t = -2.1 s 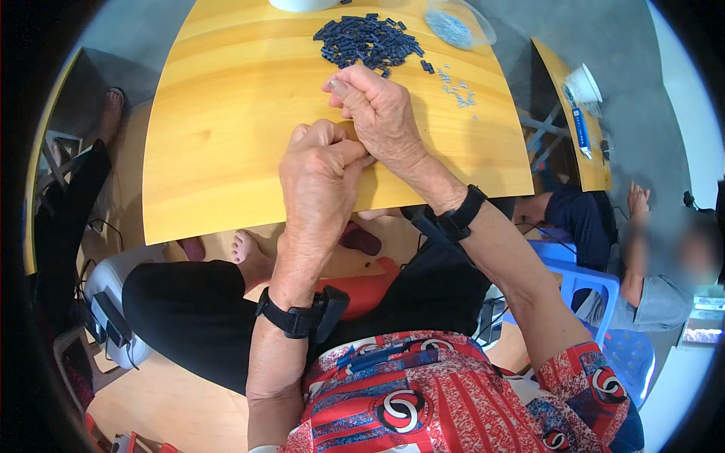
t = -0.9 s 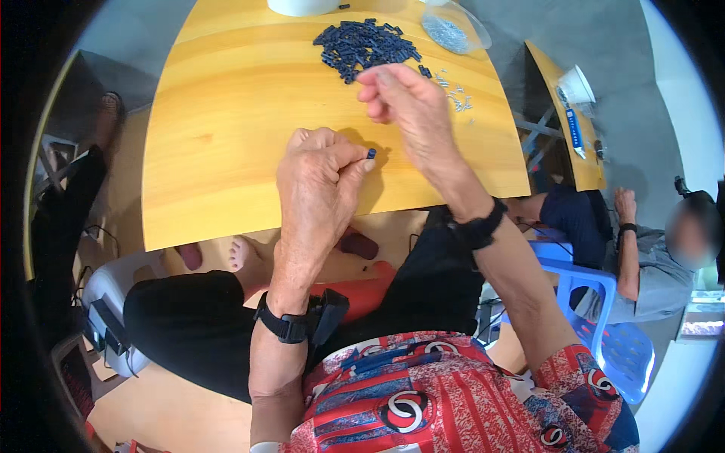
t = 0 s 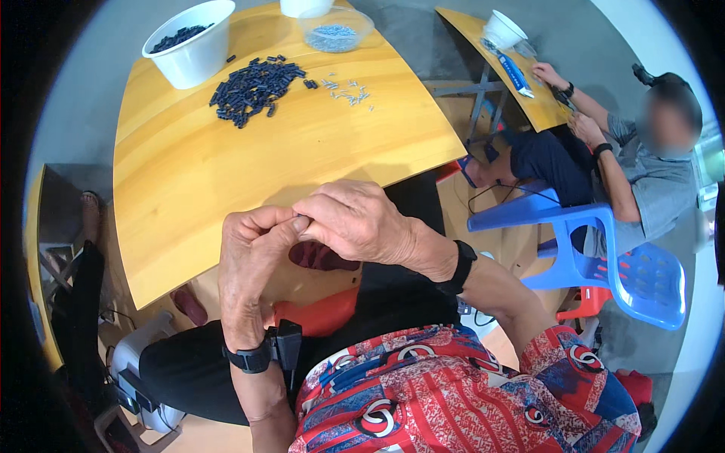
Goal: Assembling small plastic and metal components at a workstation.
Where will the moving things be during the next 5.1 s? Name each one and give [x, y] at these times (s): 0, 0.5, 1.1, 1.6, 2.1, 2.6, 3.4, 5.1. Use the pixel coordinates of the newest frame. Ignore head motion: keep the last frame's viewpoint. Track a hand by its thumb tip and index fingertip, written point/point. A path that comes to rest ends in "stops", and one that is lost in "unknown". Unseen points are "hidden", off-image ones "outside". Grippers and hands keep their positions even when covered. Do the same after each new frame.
small dark blue plastic shell: [308, 84] [308, 84] [308, 84] [308, 84] [294, 88] [300, 87] [266, 124] [298, 142]
left hand: [304, 222]/[308, 224] [290, 208]/[293, 208] [239, 202]/[237, 200] [249, 193]/[244, 194] [252, 195]/[246, 196] [255, 195]/[247, 194] [255, 193]/[248, 188] [271, 147]/[271, 139]
right hand: [305, 230]/[312, 215] [457, 119]/[451, 101] [457, 121]/[460, 109] [321, 72]/[317, 62] [304, 91]/[301, 84] [307, 95]/[303, 82] [276, 127]/[270, 118] [302, 128]/[304, 125]

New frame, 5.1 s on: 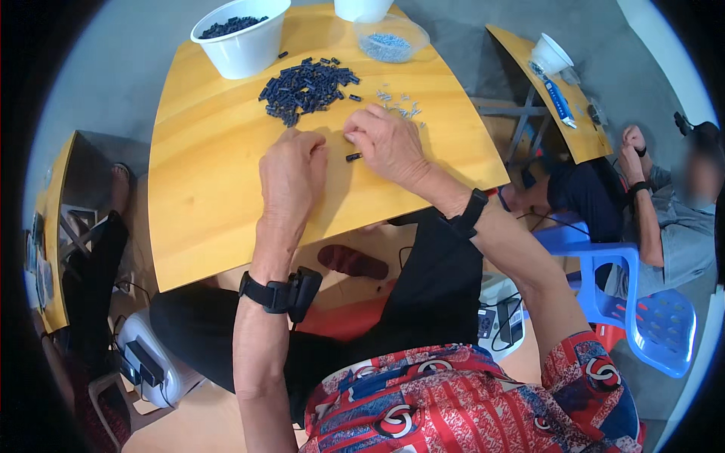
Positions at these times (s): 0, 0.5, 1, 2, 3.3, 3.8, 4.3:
small dark blue plastic shell: hidden hidden hidden [311, 203] [287, 199] [292, 203] [301, 207]
tiny silver metal pin: hidden hidden hidden [363, 151] [296, 189] [303, 186] [297, 206]
left hand: [320, 153]/[320, 145] [348, 167]/[348, 159] [330, 198]/[329, 190] [309, 211]/[311, 199] [284, 214]/[286, 200] [284, 212]/[290, 201] [296, 216]/[301, 207]
right hand: [352, 138]/[354, 135] [358, 131]/[359, 124] [434, 128]/[431, 119] [368, 157]/[366, 155] [298, 189]/[288, 184] [304, 184]/[296, 179] [299, 204]/[297, 198]

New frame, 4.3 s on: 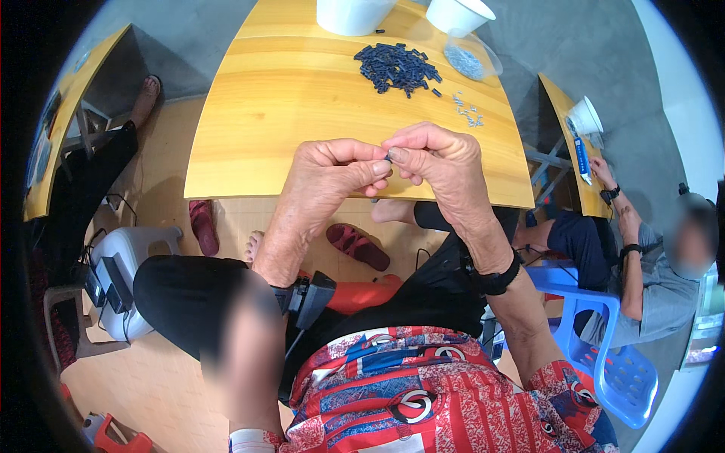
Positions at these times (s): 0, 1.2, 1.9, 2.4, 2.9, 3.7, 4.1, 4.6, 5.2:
small dark blue plastic shell: [387, 159] [387, 152] [389, 155] [390, 157] [395, 163] [383, 162] [382, 151] [376, 150] [375, 144]
small dark blue plastic shell: [436, 92] [436, 92] [436, 92] [436, 92] [436, 92] [436, 92] [436, 92] [421, 102] [400, 140]
tiny silver metal pin: [387, 155] [388, 151] [390, 154] [391, 156] [396, 162] [387, 155] [383, 152] [377, 149] [377, 144]
left hand: [381, 165]/[385, 159] [380, 160]/[382, 156] [376, 167]/[378, 164] [382, 164]/[385, 158] [389, 169]/[390, 163] [378, 170]/[381, 166] [376, 160]/[379, 156] [370, 157]/[375, 154] [369, 153]/[373, 148]
right hand: [392, 154]/[387, 149] [400, 156]/[394, 141] [387, 178]/[391, 157] [403, 153]/[395, 153] [404, 156]/[396, 157] [393, 159]/[388, 162] [448, 93]/[448, 87] [426, 108]/[428, 105] [409, 145]/[402, 140]

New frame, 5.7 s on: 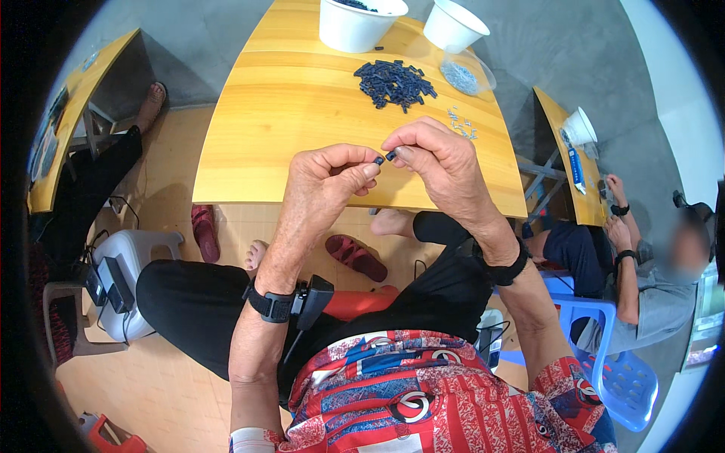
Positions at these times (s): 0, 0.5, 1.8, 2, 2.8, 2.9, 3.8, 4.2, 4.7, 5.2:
small dark blue plastic shell: [391, 155] [385, 157] hidden hidden [423, 112] stops
small dark blue plastic shell: hidden hidden hidden [403, 114] [411, 145] [407, 145] [384, 163] [379, 159] [379, 155] hidden
right hand: [400, 152]/[391, 149] [395, 155]/[386, 149] [406, 110]/[408, 105] [408, 116]/[407, 112] [413, 147]/[414, 141] [407, 148]/[402, 140] [390, 161]/[388, 159] [389, 157]/[383, 159] [388, 157]/[387, 155] [377, 156]/[381, 156]

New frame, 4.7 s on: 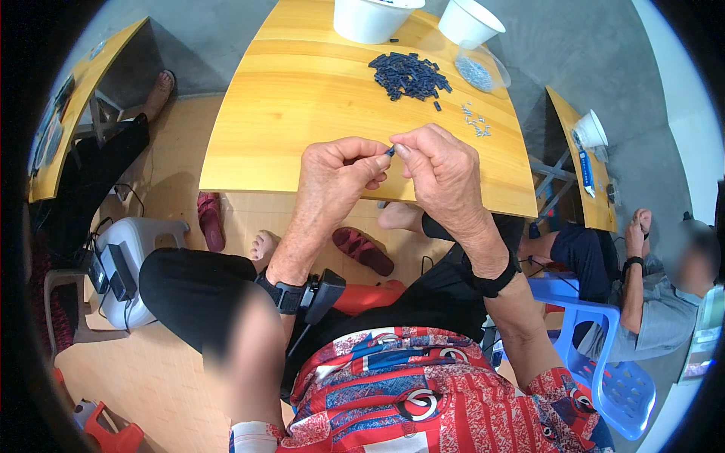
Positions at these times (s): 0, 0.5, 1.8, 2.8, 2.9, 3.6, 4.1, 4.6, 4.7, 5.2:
small dark blue plastic shell: [390, 153] [383, 154] [386, 148] [390, 155] [389, 154] [399, 169] stops
small dark blue plastic shell: [393, 148] hidden [388, 144] [390, 153] [390, 152] [400, 166] [399, 166] [400, 168] [400, 168] hidden
left hand: [385, 159]/[387, 157] [378, 161]/[381, 158] [378, 153]/[383, 148] [384, 162]/[388, 164] [384, 162]/[388, 164] [394, 173]/[401, 176] stops
right hand: [402, 151]/[402, 148] [391, 150]/[395, 149] [396, 163]/[392, 137] [396, 169]/[396, 154] [401, 172]/[396, 152] [408, 159]/[407, 158] [409, 160]/[410, 159] [409, 161]/[415, 163] stops

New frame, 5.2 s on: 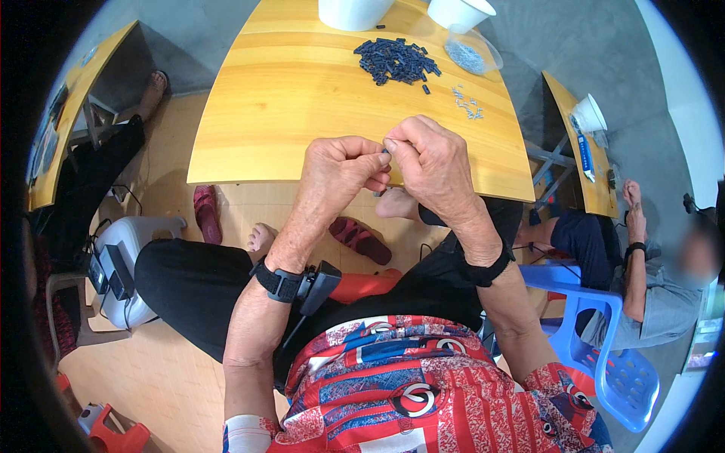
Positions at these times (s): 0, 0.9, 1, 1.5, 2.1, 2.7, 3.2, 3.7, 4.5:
small dark blue plastic shell: [385, 151] hidden hidden hidden [401, 148] hidden hidden hidden hidden
left hand: [384, 156]/[386, 158] [391, 149]/[393, 143] [392, 146]/[395, 139] [386, 149]/[386, 145] [389, 155]/[392, 148] [390, 159]/[388, 155] [382, 158]/[389, 148] [385, 158]/[385, 155] [388, 165]/[391, 153]
right hand: [393, 144]/[400, 147] [407, 141]/[405, 139] [407, 140]/[405, 139] [403, 143]/[403, 141] [414, 57]/[386, 62] [389, 75]/[363, 87] [426, 77]/[387, 81] [448, 73]/[399, 71] [378, 81]/[357, 94]

